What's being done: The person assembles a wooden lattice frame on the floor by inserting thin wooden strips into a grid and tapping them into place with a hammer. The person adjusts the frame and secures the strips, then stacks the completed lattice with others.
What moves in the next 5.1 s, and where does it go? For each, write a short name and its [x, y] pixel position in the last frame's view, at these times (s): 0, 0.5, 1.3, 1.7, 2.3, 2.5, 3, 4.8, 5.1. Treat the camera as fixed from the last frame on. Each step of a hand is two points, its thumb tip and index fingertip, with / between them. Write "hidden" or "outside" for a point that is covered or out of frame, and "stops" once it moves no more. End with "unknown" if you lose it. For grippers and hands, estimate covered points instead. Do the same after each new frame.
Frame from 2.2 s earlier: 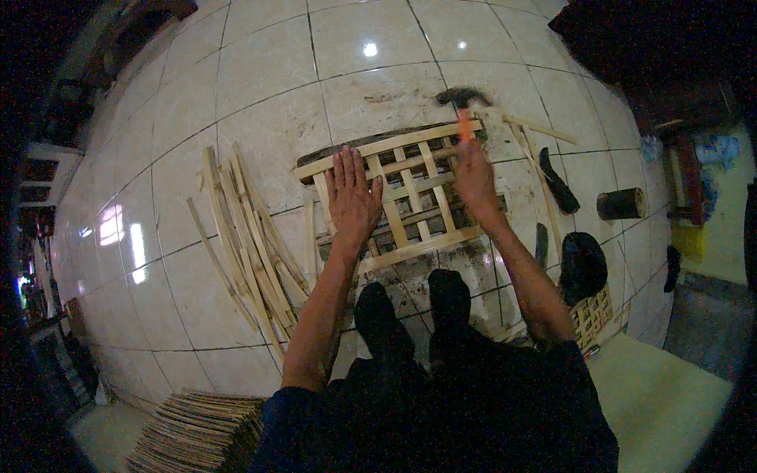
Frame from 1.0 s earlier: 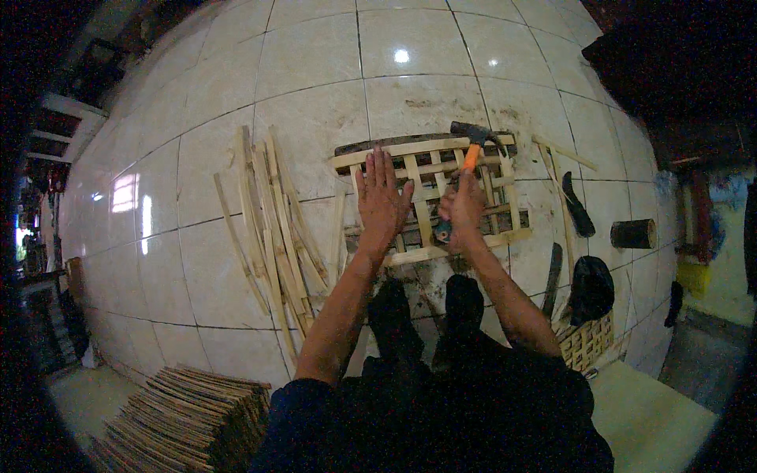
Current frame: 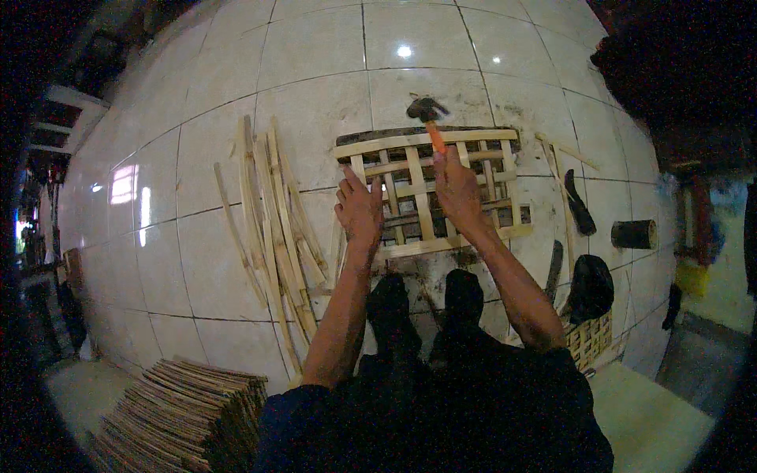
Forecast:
woven bamboo lattice frame: [431, 194] [434, 192] [455, 184] [453, 185] [456, 185] [456, 185] [446, 176] [401, 245] [385, 226]
claw hammer with orange handle: [436, 138] [436, 141] [412, 150] [409, 135] [409, 144] [411, 133] [427, 141] [527, 288] [527, 288]
left hand: [380, 181]/[345, 169] [376, 180]/[344, 168] [387, 158]/[384, 165] [386, 158]/[387, 167] [385, 158]/[390, 164] [383, 157]/[388, 166] [400, 162]/[401, 158] [289, 222]/[306, 235] [279, 218]/[296, 228]
right hand: [438, 158]/[445, 161] [439, 160]/[447, 162] [416, 157]/[412, 169] [410, 148]/[409, 161] [412, 161]/[420, 160] [409, 155]/[418, 151] [414, 166]/[414, 147] [537, 129]/[532, 134] [571, 174]/[568, 169]

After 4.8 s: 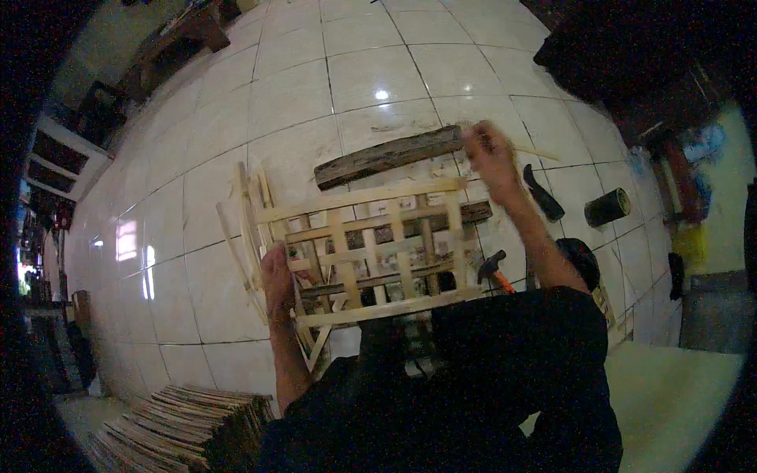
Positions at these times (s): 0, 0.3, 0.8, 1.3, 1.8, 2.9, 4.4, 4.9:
woven bamboo lattice frame: [373, 253] [359, 240] [371, 212] [394, 178] [388, 162] [383, 165] [361, 206] [376, 208]
left hand: [280, 241]/[295, 252] [272, 240]/[287, 249] [280, 215]/[295, 221] [267, 229]/[274, 221] [356, 220]/[344, 205] [353, 224]/[348, 223] [267, 152]/[285, 145] [314, 132]/[324, 138]
right hand: [466, 135]/[466, 140] [515, 167]/[516, 165] [459, 171]/[437, 186] [480, 156]/[470, 159] [484, 149]/[472, 151] [483, 157]/[470, 157] [430, 220]/[427, 223] [448, 179]/[446, 178]

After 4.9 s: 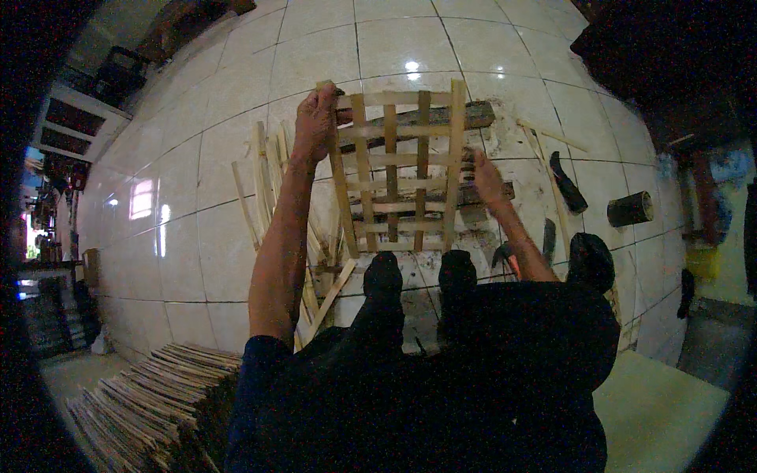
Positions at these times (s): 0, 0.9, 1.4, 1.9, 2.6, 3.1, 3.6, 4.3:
woven bamboo lattice frame: [394, 169] [400, 172] [399, 169] [391, 170] [384, 173] [385, 168] [416, 148] [402, 146]
left hand: [333, 86]/[343, 95] [348, 92]/[342, 102] [347, 94]/[342, 107] [334, 97]/[334, 109] [324, 100]/[322, 116] [340, 159]/[355, 167] [356, 145]/[365, 147] [334, 165]/[342, 172]
right hand: [472, 149]/[469, 149] [464, 84]/[462, 105] [459, 75]/[460, 96] [446, 77]/[451, 96] [431, 76]/[436, 96] [434, 89]/[438, 86] [480, 143]/[470, 145] [485, 184]/[479, 182]

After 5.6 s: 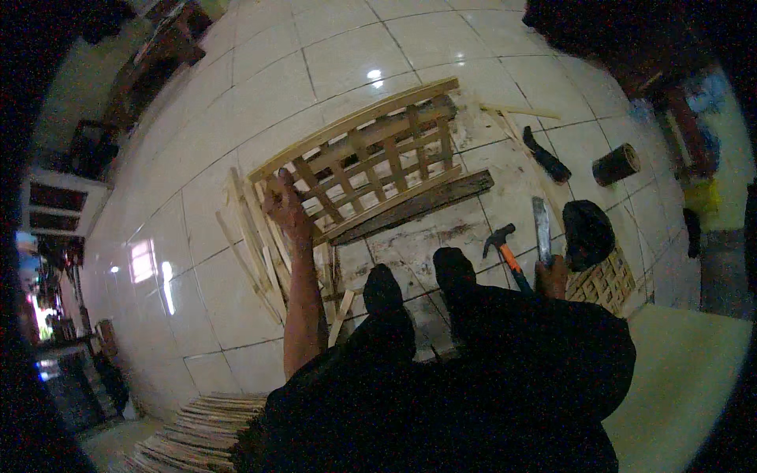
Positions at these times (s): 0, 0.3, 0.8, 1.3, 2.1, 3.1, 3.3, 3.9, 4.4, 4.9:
machete with dark blade: [543, 236] [551, 197] [379, 180] [373, 190] [413, 169] [386, 195] [383, 190] [441, 179] [463, 170] [455, 160]
left hand: [282, 173]/[291, 182] [282, 179]/[288, 185] [291, 181]/[293, 185] [291, 186]/[295, 186] [293, 181]/[301, 189] [294, 184]/[301, 192] [288, 185]/[296, 191] [293, 171]/[298, 186] [279, 190]/[291, 196] [279, 201]/[287, 204]
right hand: [539, 262]/[553, 254] [544, 230]/[550, 223] [434, 221]/[429, 202] [426, 226]/[426, 213] [452, 215]/[451, 197] [430, 228]/[431, 219] [428, 231]/[428, 219] [457, 210]/[461, 203] [479, 207]/[481, 208] [469, 198]/[474, 198]

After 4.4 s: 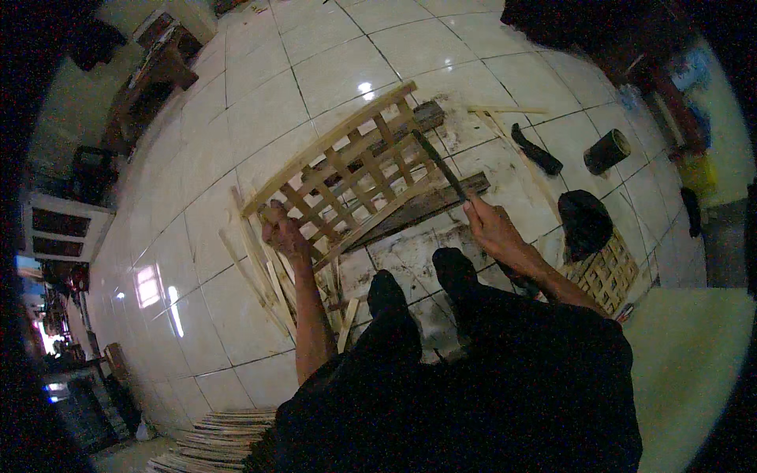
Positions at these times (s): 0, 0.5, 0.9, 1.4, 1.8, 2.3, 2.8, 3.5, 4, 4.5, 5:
woven bamboo lattice frame: [348, 175] [350, 178] [352, 178] [345, 175] [365, 169] [394, 165] [370, 161] [357, 187] [359, 195] [355, 196] [353, 197]
machete with dark blade: [445, 169] [433, 158] [431, 155] [437, 157] [441, 185] [471, 142] [460, 157] [425, 210] [412, 220] [407, 217] [395, 205]
left hand: [273, 206]/[285, 211] [274, 216]/[282, 219] [275, 216]/[281, 219] [271, 222]/[281, 227] [308, 239]/[322, 236] [336, 264]/[339, 263] [328, 180]/[326, 182] [323, 198]/[319, 178] [324, 199]/[317, 178] [325, 205]/[317, 187] [326, 203]/[317, 188]
right hand: [468, 205]/[470, 207] [456, 198]/[462, 198] [456, 206]/[461, 203] [454, 200]/[456, 196] [422, 204]/[426, 209] [455, 168]/[453, 170] [457, 182]/[455, 182] [455, 242]/[453, 228] [442, 249]/[440, 239] [441, 251]/[437, 234] [436, 242]/[428, 224]

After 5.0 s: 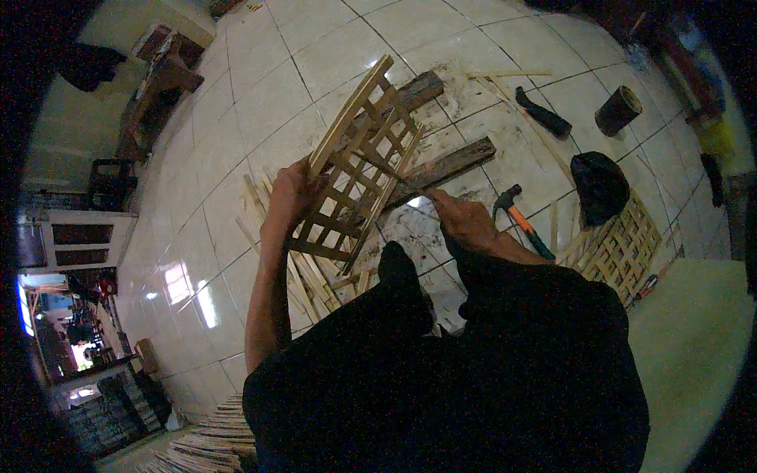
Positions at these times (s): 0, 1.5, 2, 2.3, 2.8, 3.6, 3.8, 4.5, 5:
woven bamboo lattice frame: [352, 171] [354, 173] [345, 177] [343, 178] [344, 175] [326, 168] [314, 141] [304, 145] [310, 147]
machete with dark blade: [396, 176] [416, 160] [424, 159] [400, 149] [395, 160] [438, 152] [475, 162] [504, 178] hidden
left hand: [326, 180]/[317, 167] [324, 183]/[315, 175] [315, 180]/[305, 181] [313, 185]/[301, 184] [313, 187]/[302, 187] [292, 183]/[290, 190] [294, 180]/[296, 187] [302, 189]/[306, 193] [310, 194]/[313, 198]
right hand: [441, 210]/[431, 192] [450, 202]/[445, 181] [457, 198]/[453, 184] [443, 189]/[441, 179] [433, 194]/[429, 182] [466, 193]/[461, 178] [494, 197]/[495, 189] [520, 209]/[527, 199] [464, 147]/[465, 128]

